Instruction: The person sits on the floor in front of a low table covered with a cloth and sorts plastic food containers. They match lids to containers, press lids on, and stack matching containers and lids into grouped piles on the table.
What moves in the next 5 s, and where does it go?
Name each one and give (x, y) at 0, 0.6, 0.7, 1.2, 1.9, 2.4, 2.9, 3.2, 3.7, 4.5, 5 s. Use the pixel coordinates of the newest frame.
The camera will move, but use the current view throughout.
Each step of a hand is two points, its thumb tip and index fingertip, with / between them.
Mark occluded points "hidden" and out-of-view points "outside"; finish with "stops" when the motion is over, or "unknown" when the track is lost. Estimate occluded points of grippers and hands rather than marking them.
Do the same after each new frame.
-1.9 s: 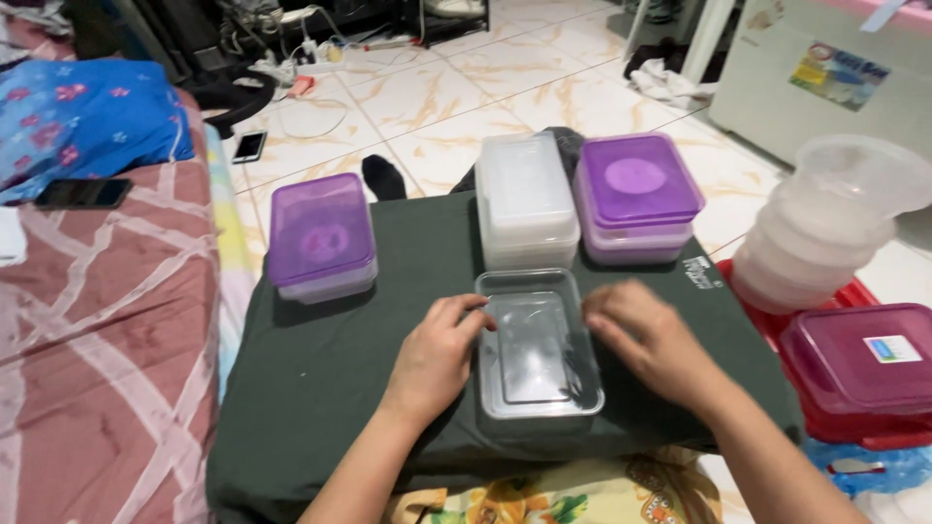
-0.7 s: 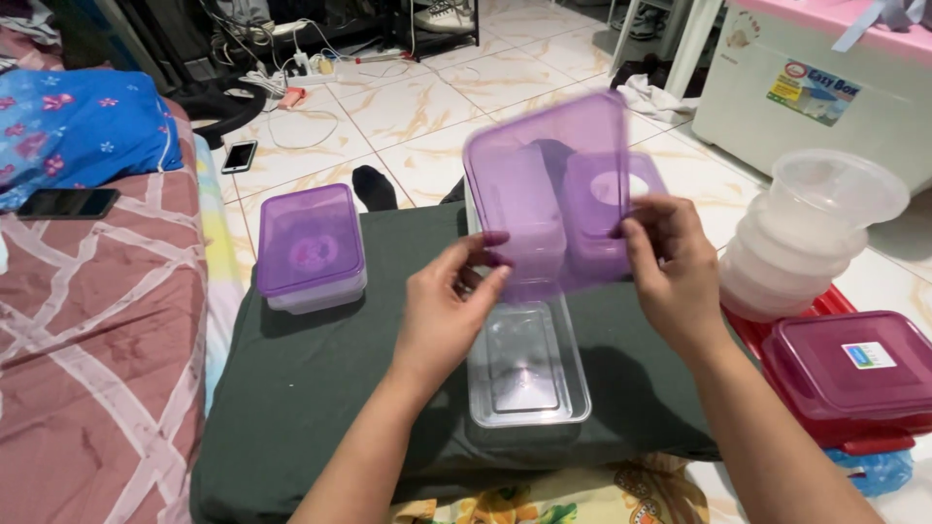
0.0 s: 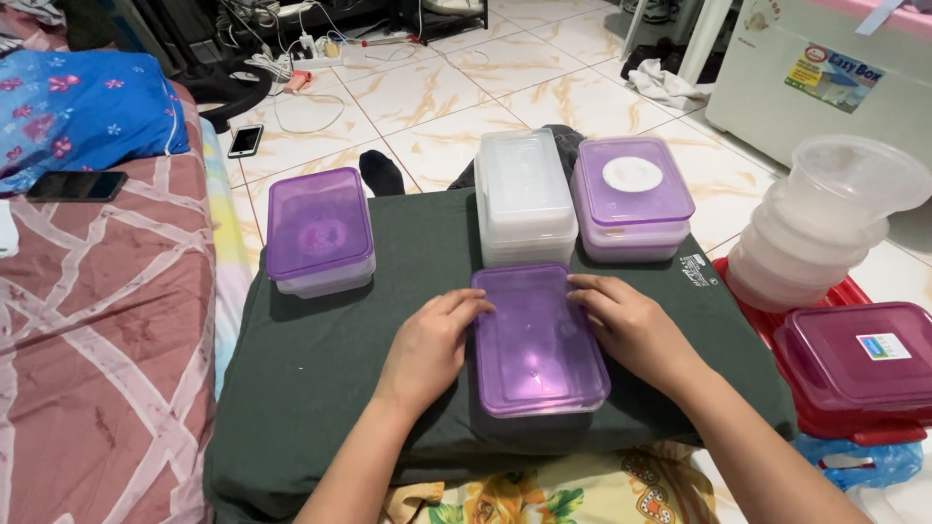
clear rectangular plastic container: (539, 352) (538, 354) (534, 358) (524, 355) (494, 341) (325, 233) (318, 226) stops
purple rectangular lid: (537, 338) (537, 341) (533, 344) (527, 339) (491, 331) (313, 211) (313, 198) stops
clear rectangular plastic container: (523, 179) (523, 179) (523, 179) (523, 179) (523, 179) (523, 179) (523, 179) (520, 184) (522, 180) (564, 320) (551, 352)
left hand: (461, 329)/(485, 309) (526, 317)/(501, 283) (533, 325)/(500, 283) (524, 342)/(501, 297) (469, 351)/(430, 308) (291, 223)/(292, 197) (409, 186)/(400, 170) (494, 185)/(485, 209) (493, 186)/(481, 213) (484, 324)/(479, 294) (460, 339)/(493, 316)
right hand: (585, 315)/(574, 297) (540, 324)/(544, 280) (535, 325)/(542, 279) (544, 340)/(546, 310) (524, 354)/(534, 321) (348, 261)/(348, 214) (494, 161)/(510, 125) (544, 178)/(564, 185) (540, 170)/(555, 183) (606, 316)/(599, 294) (641, 274)/(624, 255)

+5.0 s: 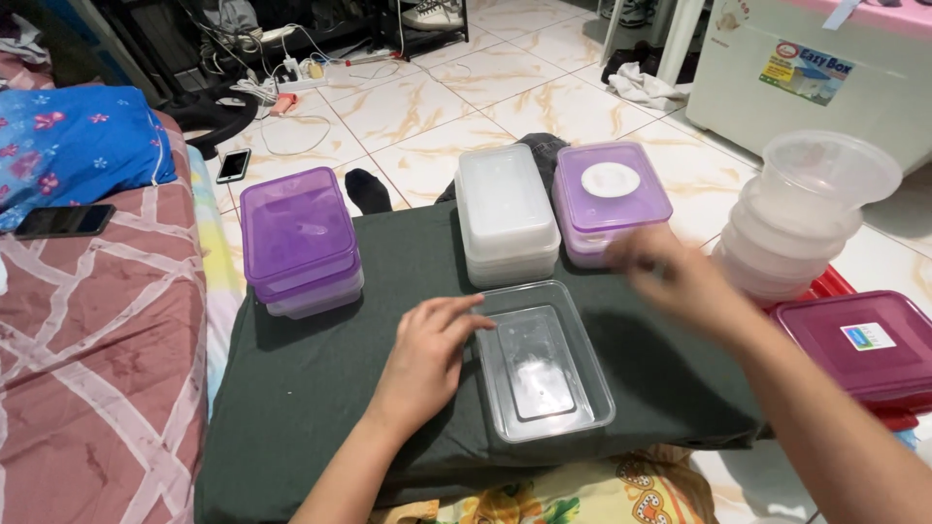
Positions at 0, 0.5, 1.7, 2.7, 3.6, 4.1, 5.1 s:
clear rectangular plastic container: (540, 361) (543, 360) (553, 358) (535, 365) (338, 282) (305, 225) (295, 225)
clear lid with round sticker: (612, 183) (612, 187) (552, 333) (534, 352) (333, 261) (295, 201) (288, 199)
left hand: (452, 352)/(483, 327) (476, 336)/(486, 323) (500, 338)/(480, 310) (533, 376)/(491, 322) (284, 289)/(263, 256) (256, 221)/(237, 200) (480, 196)/(466, 218)
right hand: (629, 277)/(610, 259) (623, 232)/(621, 225) (582, 306)/(585, 264) (576, 360)/(561, 314) (405, 297)/(405, 245) (544, 229)/(538, 221) (534, 188)/(548, 187)

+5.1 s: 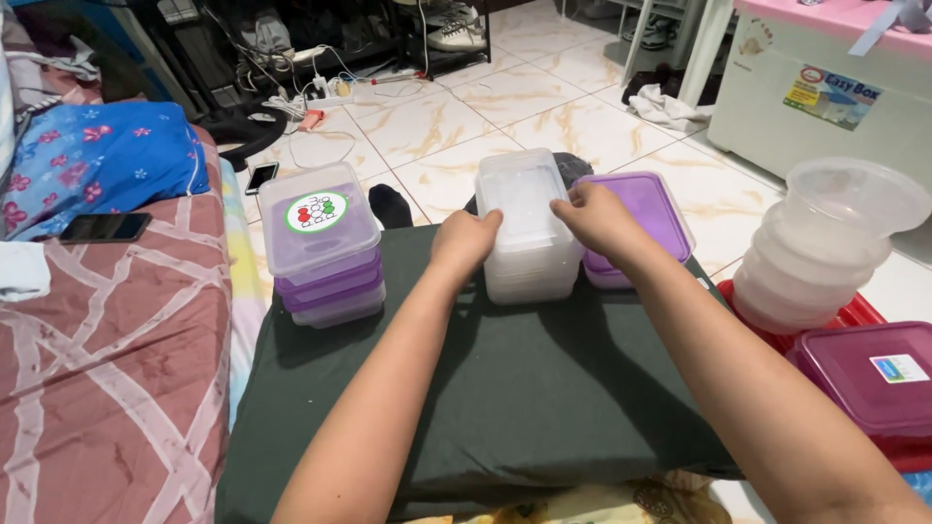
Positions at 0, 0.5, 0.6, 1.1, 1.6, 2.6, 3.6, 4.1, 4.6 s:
clear rectangular plastic container: (523, 201) (550, 195) (574, 309) (559, 378) (560, 378) (565, 383) (552, 384) stops
purple rectangular lid: (641, 217) (641, 217) (641, 217) (641, 217) (636, 206) (560, 361) (552, 375) stops
left hand: (499, 213)/(485, 234) (503, 276)/(473, 231) (496, 332)/(484, 291) (487, 379)/(509, 355) (491, 355)/(513, 331) (514, 362)/(493, 334) (550, 383)/(509, 332) (544, 382)/(508, 331) (480, 352)/(479, 312)
right hand: (554, 206)/(567, 206) (602, 244)/(600, 201) (618, 317)/(607, 281) (630, 311)/(620, 285) (647, 247)/(644, 237) (587, 338)/(576, 315) (564, 383)/(576, 338) stops

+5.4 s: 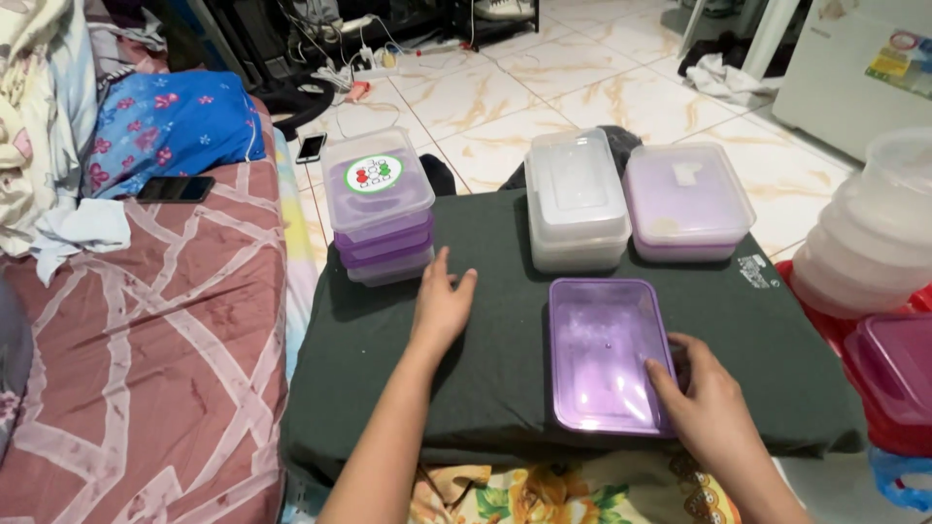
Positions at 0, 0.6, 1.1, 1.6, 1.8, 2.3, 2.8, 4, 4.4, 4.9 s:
clear rectangular plastic container: (386, 250) (357, 244) stops
purple rectangular lid: (384, 237) (355, 233) stops
clear rectangular plastic container: (377, 198) (353, 211) stops
clear lid with round sticker: (373, 175) (352, 172) stops
clear rectangular plastic container: (609, 362) (538, 308) (351, 169) stops
purple rectangular lid: (610, 355) (538, 298) (348, 144) (340, 149) stops
clear rectangular plastic container: (575, 180) (575, 180) (575, 180) (575, 180) (574, 187) (578, 153) (592, 179) (588, 309) (575, 340) (576, 342)
clear container with purple lid: (390, 269) (363, 263) stops
left hand: (472, 274)/(442, 248) (492, 341)/(470, 313) (310, 171)/(295, 155) (454, 182)/(441, 160) (533, 188)/(515, 183) (548, 184)/(520, 172) (547, 245)/(525, 200) (503, 324)/(517, 311) (484, 340)/(514, 327) (498, 312)/(525, 297)
right hand: (651, 366)/(671, 340) (594, 309)/(598, 304) (386, 182)/(389, 154) (569, 133)/(581, 105) (612, 176)/(629, 172) (625, 165)/(639, 143) (645, 223)/(633, 190) (686, 310)/(660, 303) (639, 334)/(622, 326) (698, 240)/(691, 229)

